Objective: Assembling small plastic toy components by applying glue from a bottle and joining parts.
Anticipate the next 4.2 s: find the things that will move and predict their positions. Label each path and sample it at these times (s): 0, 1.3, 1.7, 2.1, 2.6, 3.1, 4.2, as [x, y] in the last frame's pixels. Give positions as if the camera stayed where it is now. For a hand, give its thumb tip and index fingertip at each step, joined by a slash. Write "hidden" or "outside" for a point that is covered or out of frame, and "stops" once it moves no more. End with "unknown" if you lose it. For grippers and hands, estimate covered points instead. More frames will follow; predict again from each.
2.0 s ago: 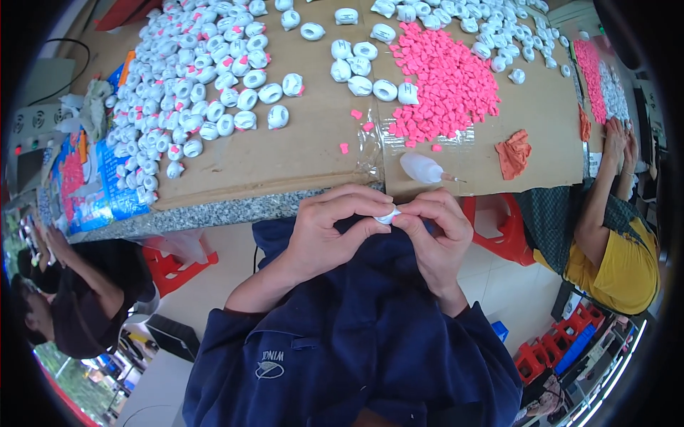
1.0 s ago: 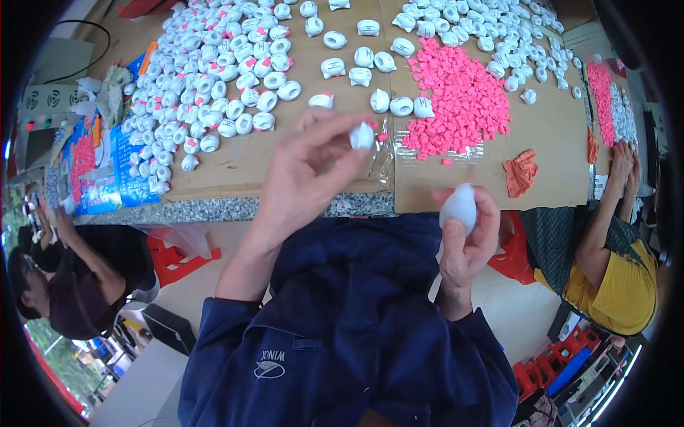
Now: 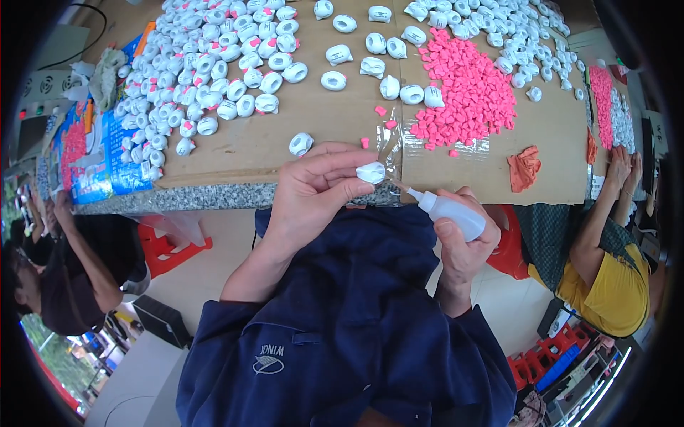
translucent glue bottle: [456, 216] [439, 169] [439, 169] [439, 169] [439, 169] [439, 169] [460, 177]
white plastic toy body: [371, 172] [385, 189] [402, 207] [402, 235] [396, 239] [389, 229] [319, 80]
small pink plastic piece: [453, 153] [451, 153] [420, 218] [411, 236] hidden hidden hidden
left hand: [365, 187]/[371, 155] [378, 204]/[383, 172] [393, 217]/[400, 189] [398, 240]/[406, 223] [388, 241]/[396, 228] [381, 232]/[386, 217] [322, 94]/[317, 66]
right hand: [431, 224]/[440, 190] [462, 163]/[464, 154] [427, 219]/[433, 210] [411, 235]/[414, 224] [404, 234]/[409, 231] [403, 227]/[409, 221] [444, 181]/[461, 164]

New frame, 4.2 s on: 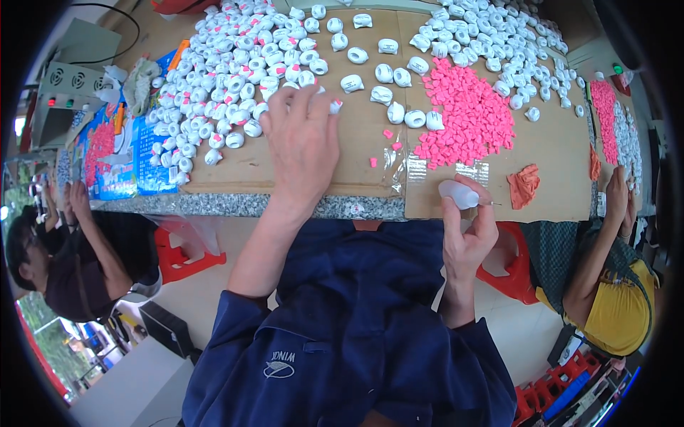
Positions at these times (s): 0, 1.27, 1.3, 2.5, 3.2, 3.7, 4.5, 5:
translucent glue bottle: [460, 193] [445, 233] [445, 232] [440, 186] stops
white plastic toy body: [333, 106] [305, 109] stops
white plastic toy body: [382, 95] [370, 189] [370, 190] [379, 199] [391, 208] [410, 222] [408, 232] [376, 180]
small pink plastic piece: hidden hidden hidden hidden [459, 167] [417, 229] [415, 235] hidden
left hand: [337, 119]/[332, 93] [367, 201]/[371, 176] [367, 201]/[371, 176] [374, 212]/[375, 188] [383, 220]/[388, 195] [401, 232]/[407, 207] [403, 241]/[408, 226] [369, 185]/[373, 172]
right hand: [447, 200]/[462, 183] [429, 242]/[441, 209] [428, 241]/[440, 208] [434, 203]/[451, 180] [468, 171]/[472, 167] [423, 234]/[430, 225] [417, 234]/[422, 230] [416, 227]/[426, 221]

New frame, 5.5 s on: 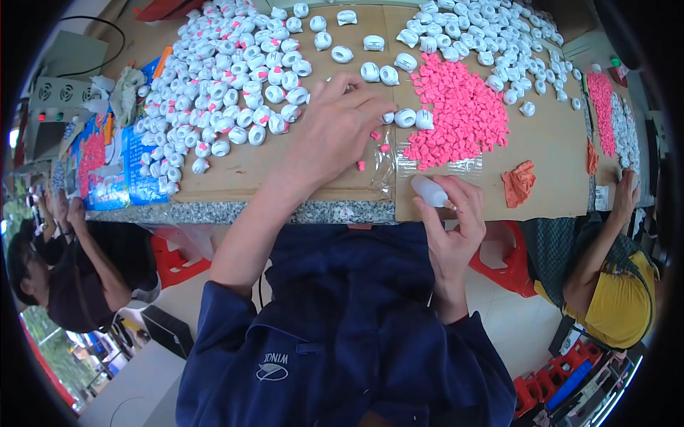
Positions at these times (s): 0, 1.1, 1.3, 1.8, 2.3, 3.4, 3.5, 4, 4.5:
translucent glue bottle: [430, 191] [440, 234] [445, 230] [458, 225] [432, 191] stops
white plastic toy body: [388, 116] [368, 187] [368, 185] [367, 187] [376, 204] [401, 226] [402, 225] [400, 231] [390, 231]
left hand: [374, 125]/[389, 107] [366, 197]/[376, 173] [366, 196]/[376, 172] [364, 196]/[374, 173] [370, 217]/[376, 188] [393, 234]/[406, 214] [394, 235]/[407, 215] [391, 235]/[409, 219] [382, 234]/[397, 220]
right hand: [424, 202]/[445, 178] [419, 240]/[433, 211] [423, 237]/[436, 209] [435, 233]/[451, 206] [438, 202]/[451, 179] [412, 233]/[420, 218] [411, 234]/[418, 220] [407, 232]/[413, 228] [399, 231]/[406, 227]

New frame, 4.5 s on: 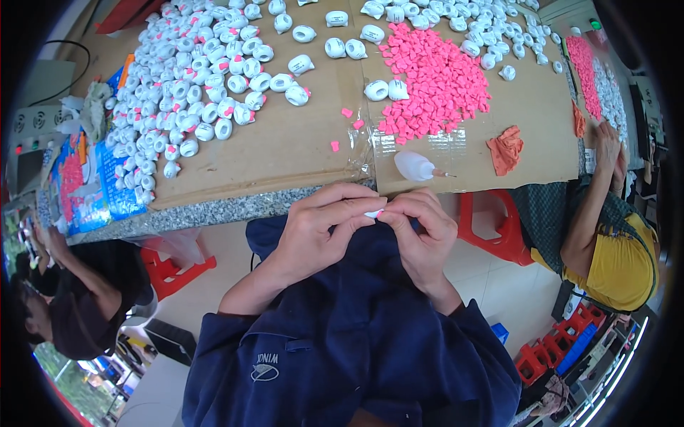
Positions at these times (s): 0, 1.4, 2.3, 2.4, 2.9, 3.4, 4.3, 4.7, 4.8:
translucent glue bottle: [415, 165] [427, 211] [439, 201] [448, 191] [414, 161] stops
white plastic toy body: [373, 213] [317, 106] stops
white plastic toy body: [376, 90] [339, 168] [341, 168] [341, 171] [349, 184] [368, 192] [381, 209] stops
small pink plastic piece: hidden hidden hidden hidden hidden [452, 164] [414, 191] [395, 205] [395, 205]
left hand: [366, 217]/[380, 201] [337, 180]/[339, 153] [340, 181]/[340, 152] [339, 185]/[339, 154] [347, 198]/[346, 170] [364, 206]/[367, 175] [384, 221]/[384, 196] [386, 225]/[387, 200] [386, 225]/[387, 201]
right hand: [383, 213]/[391, 207] [403, 223]/[416, 188] [413, 215]/[427, 180] [421, 203]/[439, 167] [437, 166]/[448, 149] [456, 172]/[461, 163] [404, 209]/[402, 198] [407, 208]/[411, 201] [406, 211]/[412, 202]

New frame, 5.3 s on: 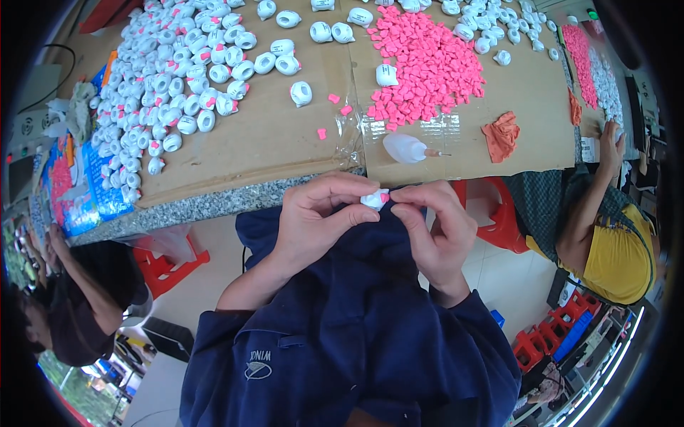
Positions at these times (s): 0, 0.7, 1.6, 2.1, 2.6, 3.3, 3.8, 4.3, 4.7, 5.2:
translucent glue bottle: [405, 147] [405, 147] [421, 154] [421, 196] [415, 197] [416, 168] [395, 147] stops
white plastic toy body: [373, 200] [370, 207] [299, 92] stops
white plastic toy body: [387, 75] [387, 75] [389, 76] [328, 153] [333, 154] [329, 163] [343, 174] [366, 185] [373, 195] [372, 201]
small pink plastic piece: hidden hidden hidden hidden hidden hidden [436, 113] [395, 194] [381, 197] [381, 196]
left hand: [371, 215]/[373, 190] [367, 216]/[372, 200] [378, 91]/[392, 65] [323, 161]/[325, 133] [327, 166]/[330, 136] [327, 177]/[328, 145] [337, 186]/[341, 155] [358, 197]/[364, 168] [368, 204]/[377, 184] [364, 206]/[376, 187]
right hand: [394, 207]/[402, 195] [381, 203]/[387, 198] [402, 165]/[423, 136] [396, 209]/[413, 173] [395, 206]/[406, 174] [406, 173]/[422, 141] [446, 124]/[447, 113] [407, 195]/[412, 181] [389, 197]/[395, 189] [383, 197]/[392, 195]

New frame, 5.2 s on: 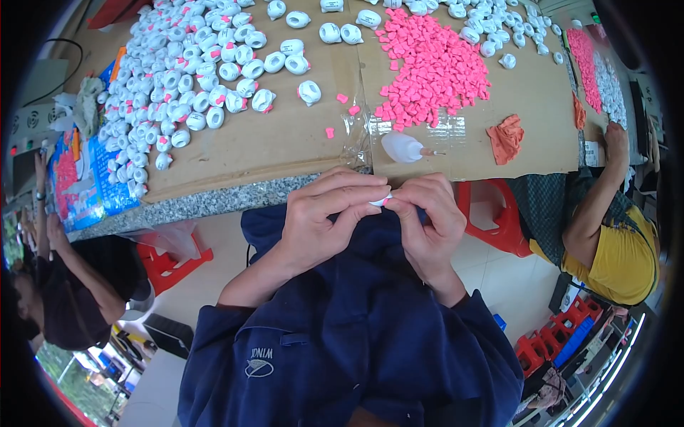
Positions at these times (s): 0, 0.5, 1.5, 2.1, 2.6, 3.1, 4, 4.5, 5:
translucent glue bottle: [403, 147] [403, 147] [430, 205] [417, 201] [420, 197] [438, 168] [409, 149] stops
white plastic toy body: [379, 201] [310, 127] [280, 102] stops
white plastic toy body: [352, 34] [352, 34] [324, 155] [332, 160] [335, 159] [334, 168] [360, 180] [375, 194] [376, 196]
small pink plastic piece: hidden hidden hidden hidden hidden hidden [446, 129] [386, 198] [386, 197]
left hand: [371, 206]/[384, 187] [307, 146]/[307, 123] [328, 170]/[328, 137] [334, 176]/[334, 148] [336, 175]/[337, 146] [337, 186]/[336, 153] [356, 194]/[359, 161] [370, 204]/[377, 182] [374, 207]/[382, 186]
right hand: [390, 198]/[399, 195] [399, 189]/[420, 180] [404, 216]/[421, 178] [397, 211]/[405, 177] [400, 207]/[406, 177] [421, 175]/[440, 144] [454, 140]/[455, 131] [396, 200]/[404, 182] [391, 196]/[396, 189]

